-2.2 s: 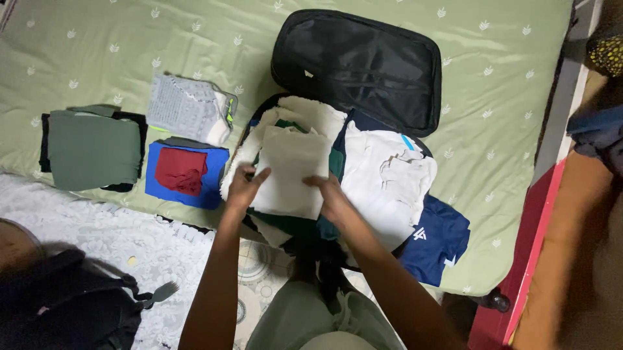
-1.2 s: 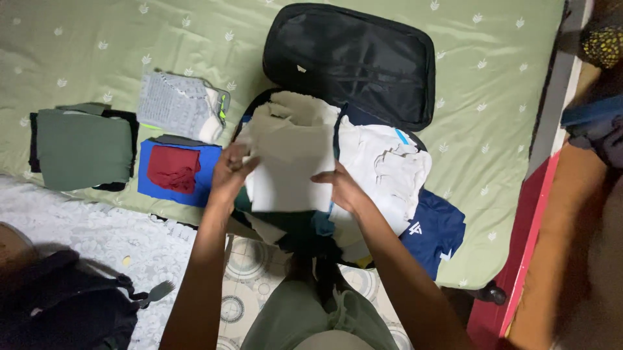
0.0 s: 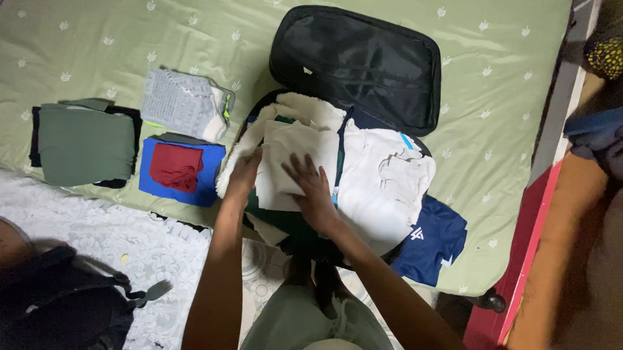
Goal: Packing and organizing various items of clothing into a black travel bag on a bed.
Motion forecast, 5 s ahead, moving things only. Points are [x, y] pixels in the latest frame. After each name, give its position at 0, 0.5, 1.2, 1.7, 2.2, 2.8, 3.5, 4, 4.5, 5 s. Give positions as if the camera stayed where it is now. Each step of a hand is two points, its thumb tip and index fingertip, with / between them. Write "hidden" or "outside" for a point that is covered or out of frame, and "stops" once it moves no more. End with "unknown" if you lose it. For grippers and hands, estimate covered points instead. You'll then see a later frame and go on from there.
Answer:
left hand: [260, 149]/[261, 161] [254, 157]/[275, 164] [245, 164]/[264, 159] [256, 191]/[256, 170] [278, 161]/[257, 153] [262, 153]/[253, 158] [278, 126]/[268, 122] [282, 145]/[280, 134] [297, 167]/[299, 144] [273, 166]/[255, 145]
right hand: [288, 200]/[282, 164] [277, 212]/[266, 176] [284, 206]/[276, 169] [292, 211]/[279, 171] [277, 221]/[267, 185] [278, 174]/[278, 141] [325, 135]/[324, 133] [326, 155]/[333, 146] [315, 206]/[319, 208] [315, 206]/[319, 207]

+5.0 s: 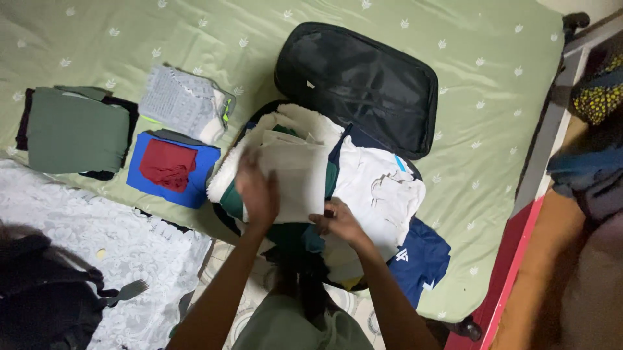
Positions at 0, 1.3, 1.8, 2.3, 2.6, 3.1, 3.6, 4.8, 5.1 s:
small folded white garment: [288, 183] [173, 110] [184, 111] [169, 92] [174, 93] [191, 101] stops
white T-shirt with blue stripe: [375, 197] [375, 197] [375, 197] [375, 197] [375, 197] [375, 197] [375, 197] [390, 216] [421, 148]
left hand: [274, 174]/[258, 152] [161, 125]/[171, 112] [179, 133]/[179, 123] [191, 113]/[149, 105] [208, 117]/[183, 97] [340, 207]/[339, 172] [335, 227]/[332, 184] [354, 206]/[349, 206] [356, 109]/[355, 103]
right hand: [311, 218]/[314, 219] [290, 178]/[287, 177] [300, 183]/[295, 182] [302, 174]/[298, 175] [296, 171]/[294, 174] [360, 200]/[363, 195] [344, 248]/[361, 212] [439, 223]/[432, 214] [507, 194]/[502, 182]

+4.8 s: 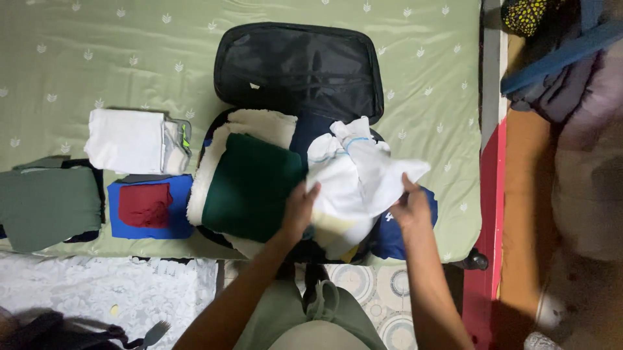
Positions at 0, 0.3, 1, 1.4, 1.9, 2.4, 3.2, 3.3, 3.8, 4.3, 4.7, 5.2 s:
white T-shirt with blue stripe: [355, 185] [342, 109] [308, 190] [303, 197] [308, 197] [306, 205] [303, 204] [300, 200] [304, 199] [305, 193] [305, 199] [305, 200]
left hand: [319, 186]/[318, 189] [263, 94]/[266, 89] [243, 215]/[235, 204] [244, 207]/[229, 201] [228, 205]/[225, 181] [248, 200]/[245, 196] [220, 171]/[209, 166] [232, 174]/[220, 170] [256, 158]/[239, 148] [248, 147]/[237, 141] [234, 207]/[230, 194] [304, 259]/[301, 239]
right hand: [405, 174]/[397, 169] [445, 125]/[437, 114] [363, 219]/[360, 222] [367, 197]/[380, 191] [390, 192]/[391, 187] [382, 201]/[379, 196] [389, 174]/[393, 171] [375, 180]/[389, 172] [363, 166]/[371, 158] [370, 146]/[375, 144] [369, 204]/[370, 197] [363, 229]/[363, 222]

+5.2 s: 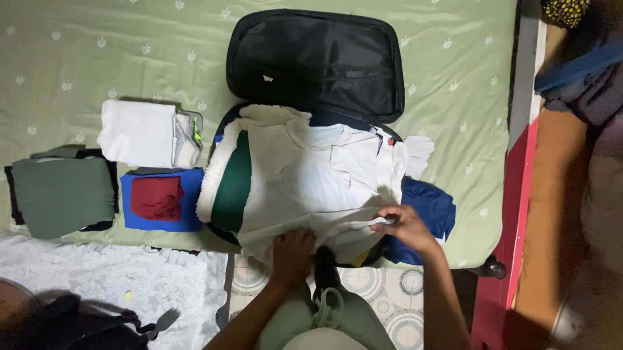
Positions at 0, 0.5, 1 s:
white T-shirt with blue stripe: [316, 194] [320, 189] [313, 171]
left hand: [313, 254]/[311, 234] [247, 183]/[247, 165] [243, 127]/[234, 123]
right hand: [375, 228]/[375, 220] [410, 165]/[424, 171] [383, 148]/[387, 140]

